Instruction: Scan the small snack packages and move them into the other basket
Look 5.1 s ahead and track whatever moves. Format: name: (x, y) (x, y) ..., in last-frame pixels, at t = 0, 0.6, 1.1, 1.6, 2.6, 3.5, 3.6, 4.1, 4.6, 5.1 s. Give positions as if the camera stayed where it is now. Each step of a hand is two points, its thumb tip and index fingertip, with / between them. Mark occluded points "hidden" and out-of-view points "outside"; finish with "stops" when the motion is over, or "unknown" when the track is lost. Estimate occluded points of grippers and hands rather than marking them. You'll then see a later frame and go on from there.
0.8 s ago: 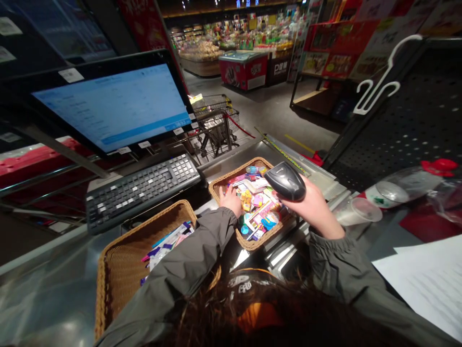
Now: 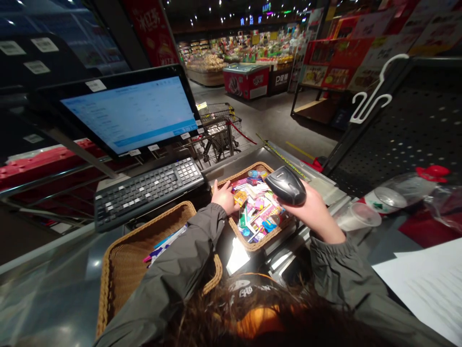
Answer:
black handheld barcode scanner: (287, 186) (270, 186) (195, 209) (139, 242) (162, 255) (250, 205) (267, 199) (299, 192) (298, 187) (303, 185)
yellow snack packet: (240, 198) (215, 165) (152, 173) (102, 197) (144, 228) (181, 239) stops
left hand: (240, 203)/(236, 199) (209, 178)/(205, 177) (139, 195)/(133, 195) (80, 229)/(76, 227) (130, 248)/(127, 246) (186, 240)/(186, 228) (203, 240)/(203, 225) (261, 229)/(274, 219) (270, 209)/(265, 211) (264, 211)/(265, 213)
right hand: (279, 201)/(281, 180) (264, 203)/(266, 173) (202, 225)/(183, 205) (154, 259)/(130, 249) (167, 273)/(153, 249) (243, 224)/(246, 196) (256, 217)/(262, 191) (286, 207)/(293, 186) (286, 199)/(292, 179) (290, 198)/(297, 179)

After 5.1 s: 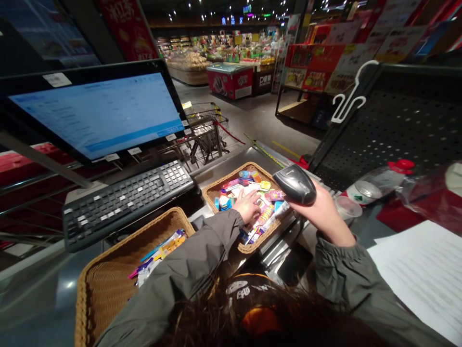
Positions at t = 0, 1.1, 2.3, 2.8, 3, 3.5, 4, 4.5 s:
black handheld barcode scanner: (295, 184) (291, 186) (292, 187) (285, 184) (260, 187) (173, 245) (132, 301) (146, 300)
white and orange chocolate egg: (224, 201) hidden hidden (230, 182) (193, 171) (102, 215) (51, 259) (92, 265)
left hand: (257, 212)/(258, 213) (239, 202)/(240, 202) (242, 199)/(241, 199) (230, 192)/(230, 180) (196, 181)/(200, 170) (90, 234)/(119, 215) (20, 289)/(73, 252) (76, 285)/(107, 257)
right hand: (284, 198)/(290, 179) (281, 199)/(283, 182) (281, 200)/(287, 179) (276, 197)/(280, 176) (254, 201)/(252, 172) (180, 255)/(149, 234) (144, 307)/(109, 298) (156, 313)/(130, 298)

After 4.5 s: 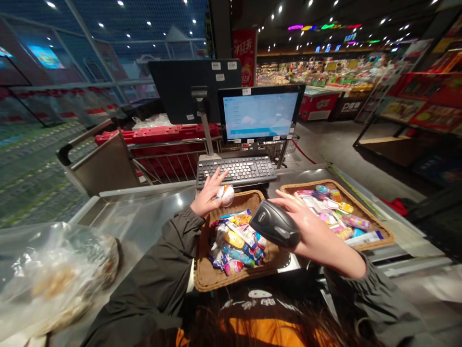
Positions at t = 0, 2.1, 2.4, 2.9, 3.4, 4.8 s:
black handheld barcode scanner: (275, 224) (375, 203) (383, 204) (349, 205) (293, 208) (280, 214)
white and orange chocolate egg: (226, 195) (216, 229) stops
blue candy tube: hidden (326, 200) (325, 216) (301, 177) (260, 168) (242, 207)
left hand: (226, 199)/(230, 195) (304, 235)/(306, 231) (307, 218)/(311, 215) (277, 184)/(277, 182) (243, 178)/(242, 174) (234, 210)/(234, 208)
right hand: (278, 235)/(267, 217) (367, 216)/(373, 194) (370, 216)/(377, 193) (340, 217)/(343, 188) (294, 219)/(284, 199) (284, 228)/(277, 210)

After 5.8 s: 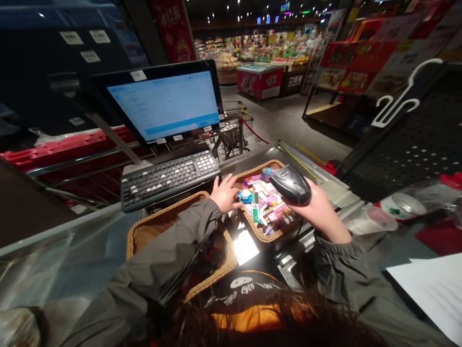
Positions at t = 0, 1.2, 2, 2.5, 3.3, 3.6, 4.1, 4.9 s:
black handheld barcode scanner: (291, 185) (298, 181) (206, 203) (188, 220) (206, 227) (214, 228) (213, 227) (297, 195)
flat blue candy box: (245, 197) (244, 174) (141, 170) (121, 181) (171, 218) (170, 229) (168, 235) (166, 244)
left hand: (243, 206)/(239, 194) (236, 179)/(236, 178) (116, 188)/(121, 180) (91, 201)/(100, 194) (157, 226)/(158, 224) (163, 236)/(160, 237) (175, 243)/(171, 235) (253, 203)/(250, 192)
right hand: (281, 199)/(286, 177) (290, 194)/(293, 171) (213, 218)/(189, 195) (196, 234)/(166, 205) (210, 240)/(196, 216) (217, 241)/(206, 219) (219, 240)/(207, 219) (290, 206)/(291, 187)

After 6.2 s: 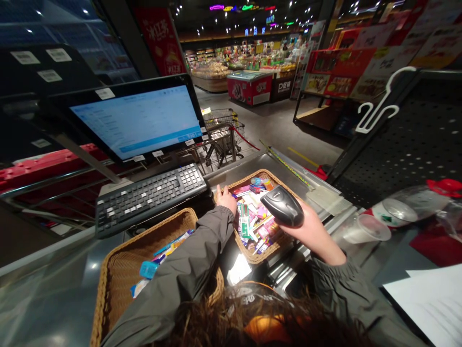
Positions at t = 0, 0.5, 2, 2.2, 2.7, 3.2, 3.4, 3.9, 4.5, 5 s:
black handheld barcode scanner: (282, 206) (281, 206) (172, 255) (174, 260) (182, 265) (253, 227) (280, 220) (287, 208) (283, 204) (265, 210)
white and orange chocolate egg: hidden hidden (101, 237) (123, 252) (144, 329) stops
green gum pack: (245, 222) (245, 222) (245, 222) (245, 222) (245, 222) (245, 222) (245, 222) (245, 222) (245, 222) (218, 196)
left hand: (235, 202)/(235, 203) (236, 200)/(237, 203) (104, 243)/(107, 246) (121, 257)/(122, 259) (152, 294)/(150, 298) (172, 272)/(176, 259) (200, 246)/(204, 235) (245, 208)/(254, 209) (239, 212)/(246, 211) (205, 200)/(203, 193)
right hand: (275, 219)/(275, 201) (275, 221)/(275, 203) (179, 271)/(160, 252) (179, 277)/(161, 251) (185, 285)/(173, 261) (245, 245)/(247, 219) (269, 235)/(276, 209) (279, 222)/(282, 198) (277, 216)/(281, 194) (259, 224)/(263, 196)

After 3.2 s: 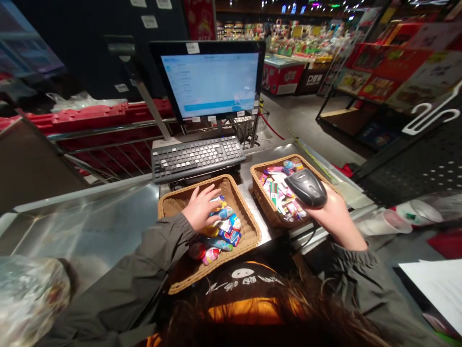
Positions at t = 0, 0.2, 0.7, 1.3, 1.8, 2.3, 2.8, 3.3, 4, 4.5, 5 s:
black handheld barcode scanner: (307, 188) (331, 187) (333, 181) (327, 179) (317, 177) (264, 177) (234, 192) (236, 198) (261, 197) (266, 199) (346, 180)
green gum pack: (269, 191) (269, 191) (269, 191) (269, 191) (269, 163) (213, 132) (176, 143) (184, 156) (218, 205) (227, 224) hidden
left hand: (218, 217)/(221, 209) (243, 203)/(246, 195) (277, 183)/(284, 186) (269, 186)/(276, 187) (255, 164)/(254, 157) (198, 149)/(191, 147) (163, 159)/(151, 157) (171, 169)/(162, 165) (210, 213)/(205, 206) (216, 231)/(217, 219) (272, 208)/(272, 199)
right hand: (297, 201)/(300, 182) (319, 197)/(326, 179) (325, 191)/(329, 173) (320, 188)/(325, 171) (309, 188)/(315, 167) (264, 190)/(258, 159) (237, 207)/(223, 175) (239, 214)/(227, 189) (261, 211)/(254, 192) (272, 210)/(261, 195) (335, 192)/(339, 174)

